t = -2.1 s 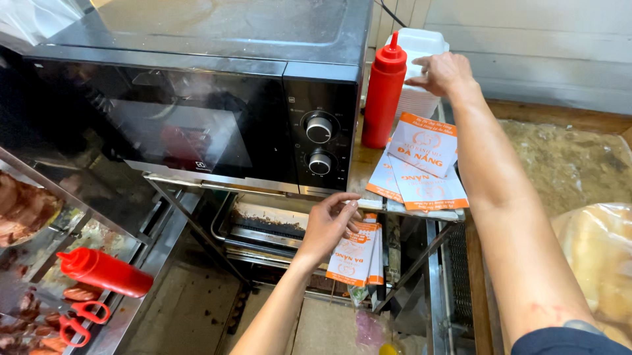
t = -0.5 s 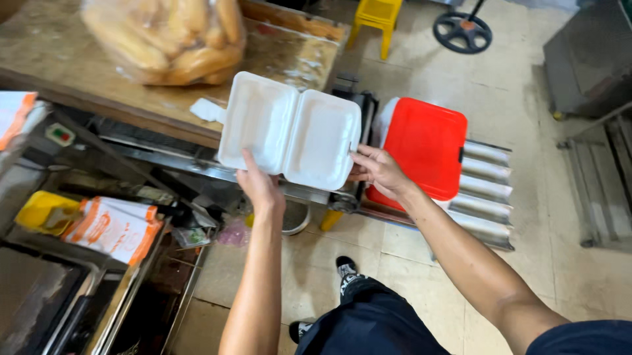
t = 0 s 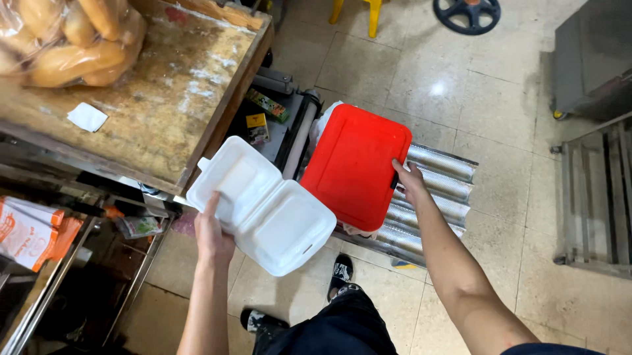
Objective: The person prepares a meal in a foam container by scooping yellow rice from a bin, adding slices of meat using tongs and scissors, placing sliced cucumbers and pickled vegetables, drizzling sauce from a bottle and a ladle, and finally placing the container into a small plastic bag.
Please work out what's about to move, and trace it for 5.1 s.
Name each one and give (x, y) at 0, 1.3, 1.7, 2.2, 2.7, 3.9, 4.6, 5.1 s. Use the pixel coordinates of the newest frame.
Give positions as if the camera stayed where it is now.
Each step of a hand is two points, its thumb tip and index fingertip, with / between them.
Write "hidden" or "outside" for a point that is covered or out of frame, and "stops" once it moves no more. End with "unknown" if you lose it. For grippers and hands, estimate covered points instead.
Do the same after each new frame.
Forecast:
white foam clamshell container: (262, 206) (130, 255) (142, 264) (192, 240) (212, 242) (229, 242) (253, 235) (242, 233)
red plastic bin lid: (355, 166) (24, 155) outside stops
white plastic rice paddle: hidden hidden (287, 189) (281, 175) (302, 153) (278, 147) (274, 156) (274, 161)
left hand: (215, 193)/(222, 186) (92, 266)/(117, 247) (86, 267)/(105, 244) (152, 232)/(169, 217) (172, 233)/(188, 223) (185, 235)/(201, 231) (219, 227)/(234, 216) (213, 224)/(228, 210)
right hand: (394, 161)/(406, 163) (156, 91)/(162, 116) (241, 126)/(239, 134) (294, 181)/(303, 178) (320, 149)/(323, 149) (292, 145)/(295, 147) (282, 153)/(284, 153) (281, 159)/(284, 158)

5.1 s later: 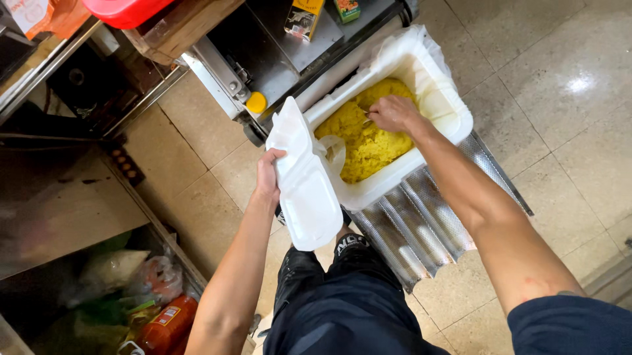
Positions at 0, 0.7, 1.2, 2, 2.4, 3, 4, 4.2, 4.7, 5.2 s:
white foam clamshell container: (303, 174) (310, 171) (317, 164) (344, 153) (312, 154) (259, 171) (252, 160) (253, 159) (251, 157) (226, 180)
red plastic bin lid: (128, 10) (128, 10) (128, 10) (128, 10) (128, 10) outside outside outside (361, 29) (361, 81)
white plastic rice paddle: (365, 116) (359, 128) (404, 117) (345, 112) (351, 91) (315, 141) (315, 141) (315, 141) hidden hidden
portion of yellow rice: (351, 118) (346, 130) (380, 113) (330, 121) (294, 123) (224, 144) (219, 132) (221, 129) (225, 128) (198, 153)
left hand: (282, 152)/(299, 143) (281, 148)/(295, 145) (283, 124)/(298, 124) (288, 104)/(313, 101) (249, 115)/(278, 108) (173, 147)/(201, 131) (168, 132)/(196, 118) (171, 130)/(199, 117) (176, 121)/(209, 109) (140, 153)/(180, 137)
right hand: (371, 116)/(372, 117) (365, 136)/(366, 139) (408, 127)/(404, 130) (380, 126)/(369, 107) (375, 107)/(375, 94) outside outside outside (474, 19)/(452, 7) (433, 66)/(431, 59)

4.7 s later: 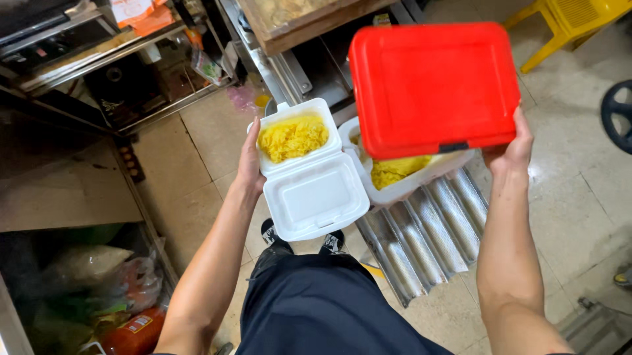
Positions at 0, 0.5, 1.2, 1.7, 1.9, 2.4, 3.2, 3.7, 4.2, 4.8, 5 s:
white foam clamshell container: (306, 169) (280, 183) (218, 262) outside outside outside outside outside outside outside outside
red plastic bin lid: (434, 89) (407, 131) (402, 207) hidden hidden hidden hidden hidden hidden hidden hidden
portion of yellow rice: (292, 138) (263, 152) (184, 242) outside outside outside outside outside outside outside outside
left hand: (256, 120)/(282, 119) (218, 138)/(252, 135) (122, 255)/(163, 230) outside outside outside outside outside outside outside outside
right hand: (522, 106)/(503, 92) (471, 134)/(468, 129) (379, 166)/(391, 148) outside outside outside outside outside outside outside outside

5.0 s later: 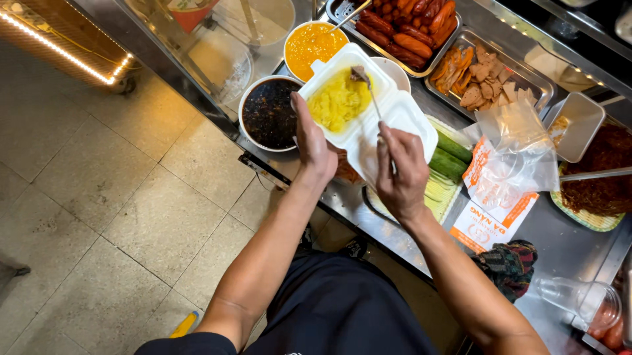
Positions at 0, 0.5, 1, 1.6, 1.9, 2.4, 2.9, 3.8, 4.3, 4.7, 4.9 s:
white foam clamshell container: (365, 113) (386, 118) (372, 134) (370, 134) (370, 145) (361, 144) (346, 157) (490, 248) (549, 281) (458, 271) (435, 274)
portion of yellow rice: (339, 100) (351, 94) (343, 106) (337, 107) (352, 117) (346, 116) (328, 123) (487, 205) (543, 245) (453, 238) (426, 240)
long metal pate spoon: (372, 99) (392, 110) (410, 103) (370, 132) (347, 137) (372, 131) (389, 113) stops
clear plastic cup: (579, 301) (579, 301) (579, 301) (579, 301) (579, 301) (579, 301) (579, 301) (579, 301) (564, 296) (551, 291) (562, 258)
left hand: (294, 97)/(322, 82) (297, 98)/(331, 79) (283, 110)/(321, 92) (284, 103)/(319, 90) (298, 105)/(335, 97) (292, 104)/(327, 94) (269, 110)/(310, 101) (445, 175)/(482, 180) (500, 236)/(530, 224) (419, 238)/(442, 216) (389, 238)/(412, 221)
right hand: (379, 143)/(380, 125) (424, 145)/(417, 132) (454, 125)/(439, 118) (405, 171)/(399, 155) (382, 176)/(372, 162) (423, 147)/(413, 139) (412, 141)/(413, 124) (445, 277)/(449, 260) (509, 335)/(508, 323) (528, 295)/(589, 307) (529, 255)/(582, 258)

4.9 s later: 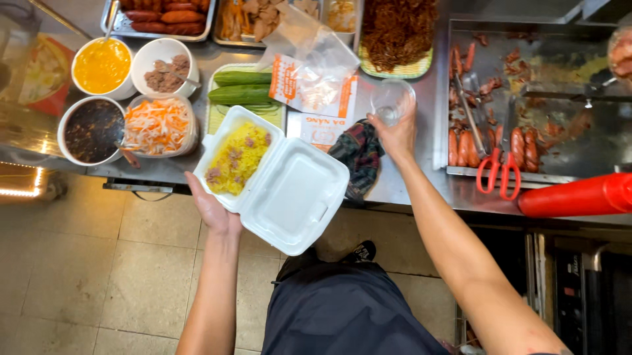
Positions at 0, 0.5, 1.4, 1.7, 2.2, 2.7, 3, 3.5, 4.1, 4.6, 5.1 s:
white foam clamshell container: (271, 179) (231, 157) (412, 145) (433, 175) (396, 139) (379, 128) (375, 131) (378, 131) (377, 138) (387, 133) (400, 124)
portion of yellow rice: (238, 157) (204, 139) (373, 133) (395, 193) (390, 171) (379, 157) (381, 162) (375, 171) (380, 169) (391, 168) (396, 158)
clear plastic cup: (392, 102) (356, 65) stops
dark patterned cloth: (357, 158) (335, 153) (297, 120) stops
red squeeze bottle: (578, 196) (578, 196) (578, 196) (578, 196) (578, 196) (533, 180) (502, 169) (432, 169) (467, 186) (517, 186) (586, 184)
left hand: (188, 173)/(217, 150) (142, 154)/(169, 132) (303, 128)/(339, 124) (363, 140)/(395, 166) (355, 144)/(385, 146) (336, 138)/(368, 136) (329, 142)/(363, 143) (331, 141)/(366, 147) (328, 144)/(359, 144) (338, 141)/(373, 142) (354, 131)/(394, 136)
right hand: (370, 117)/(408, 91) (345, 162)/(359, 139) (389, 170)/(382, 149) (444, 197)/(442, 179) (534, 212)/(511, 208) (569, 186)/(533, 171) (484, 189)/(522, 157) (407, 173)/(436, 154) (450, 187)/(492, 167) (513, 191)/(568, 173) (615, 195)/(572, 174)

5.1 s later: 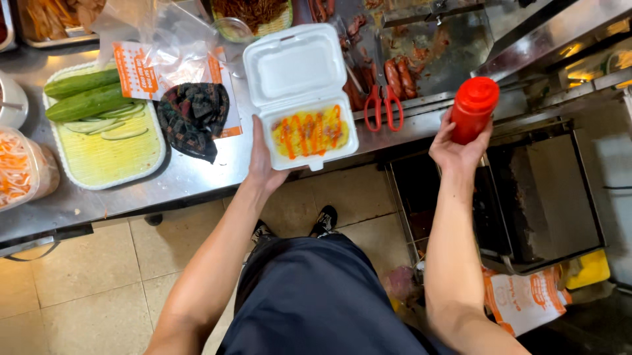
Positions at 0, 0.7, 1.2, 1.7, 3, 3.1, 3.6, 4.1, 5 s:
white foam clamshell container: (301, 97) (294, 109) (284, 114) (284, 114) (284, 114) (284, 114) (284, 114) (287, 110) (132, 121)
portion of yellow rice: (310, 132) (298, 137) (293, 144) (293, 144) (293, 144) (293, 144) (293, 144) (295, 140) (169, 151)
red squeeze bottle: (473, 109) (452, 114) stops
red-handled scissors: (382, 97) (375, 93) (378, 79) (264, 121) (298, 181) (311, 183) (305, 190) (333, 129) (291, 127)
thin cucumber slices: (91, 126) (91, 126) (91, 126) (53, 139) (240, 132) (265, 137) (273, 141) (281, 136) (115, 157)
left hand: (254, 117)/(298, 111) (256, 120)/(278, 124) (235, 139)/(237, 141) (57, 142)/(59, 132) (236, 139)/(239, 137) (259, 143)/(261, 141) (268, 141)/(268, 141) (251, 129)/(256, 144) (72, 170)/(110, 147)
right hand: (496, 113)/(462, 104) (373, 114)/(384, 104) (365, 100)/(374, 94) (253, 151)/(267, 113) (292, 192)/(283, 189) (304, 188)/(295, 190) (300, 192)/(292, 199) (317, 135)/(327, 125) (326, 84)/(347, 65)

